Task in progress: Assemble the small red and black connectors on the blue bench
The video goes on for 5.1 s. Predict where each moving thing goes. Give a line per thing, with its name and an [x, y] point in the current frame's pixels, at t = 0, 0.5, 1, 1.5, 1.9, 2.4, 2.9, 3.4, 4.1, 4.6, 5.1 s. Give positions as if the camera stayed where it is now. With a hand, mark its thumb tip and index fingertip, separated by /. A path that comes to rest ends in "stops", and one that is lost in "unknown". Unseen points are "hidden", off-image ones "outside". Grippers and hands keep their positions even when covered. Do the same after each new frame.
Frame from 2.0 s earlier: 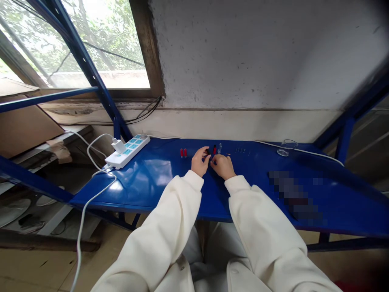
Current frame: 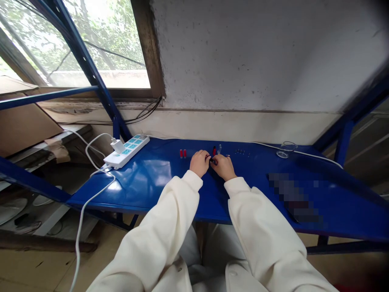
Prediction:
black connector: [210, 158] [201, 148] [190, 154] stops
left hand: [209, 157]/[210, 158] [202, 143]/[200, 145] [189, 151]/[189, 151] [188, 149]/[188, 150] [188, 149]/[189, 150] [188, 150]/[189, 149] [214, 157]/[219, 146] [212, 154]/[215, 151] [206, 155]/[205, 155] stops
right hand: [212, 162]/[214, 163] [210, 160]/[210, 161] [210, 159]/[211, 162] [210, 160]/[211, 163] [210, 160]/[211, 163] [213, 161]/[214, 162] [222, 159]/[223, 161] [222, 159]/[222, 158] [219, 154]/[222, 155] [218, 157]/[219, 157] [216, 160]/[217, 161]

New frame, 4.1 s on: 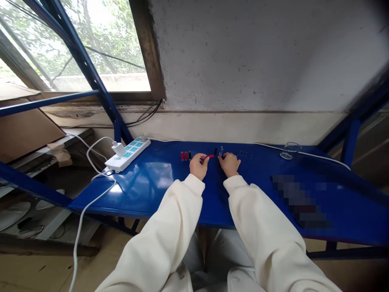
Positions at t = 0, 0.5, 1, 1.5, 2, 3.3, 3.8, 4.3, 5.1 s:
red connector: [210, 157] [211, 156] [211, 157] [216, 156] [214, 160] [195, 155] stops
left hand: [208, 157]/[207, 157] [208, 157]/[207, 157] [207, 157]/[207, 155] [214, 162]/[217, 153] [212, 161]/[212, 160] [194, 149]/[195, 152] [192, 150]/[194, 152] [194, 152]/[195, 153] [213, 158]/[216, 145]
right hand: [221, 156]/[224, 157] [220, 159]/[221, 159] [218, 163]/[219, 164] [219, 159]/[219, 160] [218, 160]/[216, 161] [216, 158]/[215, 157] [217, 158]/[215, 158] [217, 158]/[215, 158] [225, 159]/[225, 160]

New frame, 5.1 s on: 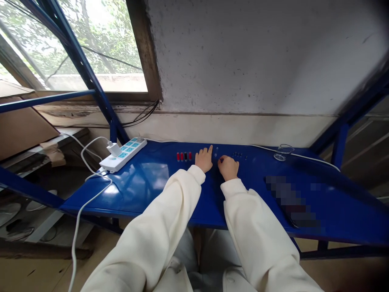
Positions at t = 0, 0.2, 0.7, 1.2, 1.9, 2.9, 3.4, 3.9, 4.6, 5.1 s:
black connector: hidden hidden hidden [206, 159] [207, 159] [206, 158] [206, 157] [209, 161] [206, 162] [197, 157]
clear connector cap: [217, 150] [217, 150] [217, 150] [217, 150] [217, 152] [210, 160] [208, 161] hidden hidden hidden
left hand: [209, 159]/[212, 146] [209, 159]/[212, 146] [211, 157]/[211, 157] [205, 161]/[204, 159] [206, 161]/[205, 160] [203, 158]/[202, 156] [205, 161]/[204, 149] [206, 162]/[208, 155] [204, 159]/[204, 156] [181, 152]/[187, 154]
right hand: [221, 160]/[220, 161] [220, 161]/[219, 162] [219, 160]/[219, 159] [215, 156]/[218, 156] [216, 156]/[217, 156] [212, 164]/[213, 166] [211, 163]/[211, 165] [211, 162]/[212, 164] [207, 163]/[208, 165] [197, 161]/[198, 160]

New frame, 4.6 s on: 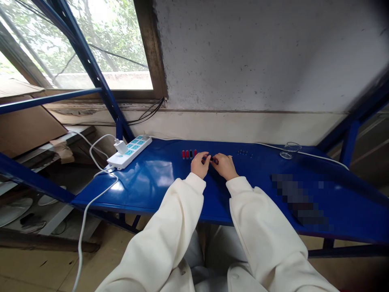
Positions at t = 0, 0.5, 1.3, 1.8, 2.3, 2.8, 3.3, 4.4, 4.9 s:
black connector: [211, 159] [202, 154] [201, 152] [201, 152] [201, 152] [201, 152] [201, 152] [200, 154] [207, 154]
left hand: [210, 156]/[209, 153] [187, 150]/[193, 151] [203, 155]/[204, 160] [207, 160]/[207, 166] [207, 160]/[207, 165] [206, 159]/[206, 165] [205, 159]/[205, 164] [189, 153]/[192, 155] [201, 152]/[198, 146]
right hand: [212, 161]/[214, 162] [202, 158]/[203, 157] [210, 159]/[210, 157] [215, 161]/[214, 160] [215, 161]/[214, 161] [215, 161]/[214, 161] [215, 161]/[213, 162] [202, 160]/[199, 160] [214, 156]/[211, 156]

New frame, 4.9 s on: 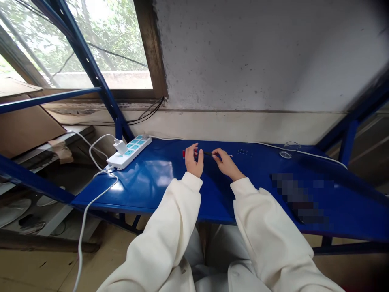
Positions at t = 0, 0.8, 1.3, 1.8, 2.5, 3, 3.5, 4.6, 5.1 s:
black connector: [208, 153] [215, 158] [212, 158] [213, 158] [211, 159] [213, 159] [212, 158] [207, 157] [205, 156]
left hand: [202, 151]/[199, 146] [212, 158]/[212, 162] [209, 153]/[208, 165] [210, 157]/[209, 160] [207, 153]/[205, 165] [211, 157]/[210, 157] [209, 155]/[209, 155] [204, 152]/[205, 156] [204, 152]/[202, 157]
right hand: [214, 156]/[212, 155] [222, 156]/[221, 163] [220, 156]/[219, 164] [220, 156]/[220, 163] [218, 158]/[218, 164] [220, 156]/[219, 166] [219, 157]/[218, 166] [216, 160]/[215, 158] [219, 157]/[218, 157]

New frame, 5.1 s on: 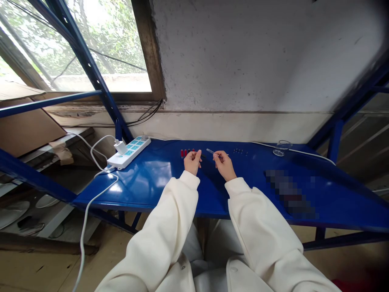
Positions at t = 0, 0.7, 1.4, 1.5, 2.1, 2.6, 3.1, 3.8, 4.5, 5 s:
black connector: [201, 155] [206, 159] [216, 152] [218, 150] stops
clear connector cap: [210, 151] [211, 157] hidden hidden hidden hidden [221, 146] stops
left hand: [200, 151]/[199, 156] [207, 155]/[208, 160] [201, 152]/[206, 158] [203, 153]/[207, 160] [207, 156]/[211, 164] [207, 156]/[210, 164] [207, 157]/[210, 164] [186, 149]/[192, 155] [182, 150]/[188, 156] [199, 151]/[193, 148]
right hand: [214, 155]/[214, 156] [206, 164]/[208, 167] [215, 155]/[218, 157] [218, 153]/[221, 155] [217, 152]/[218, 152] [219, 153]/[220, 152] [220, 153]/[220, 152] [214, 155]/[215, 155] [192, 158]/[194, 156] [200, 153]/[200, 152]

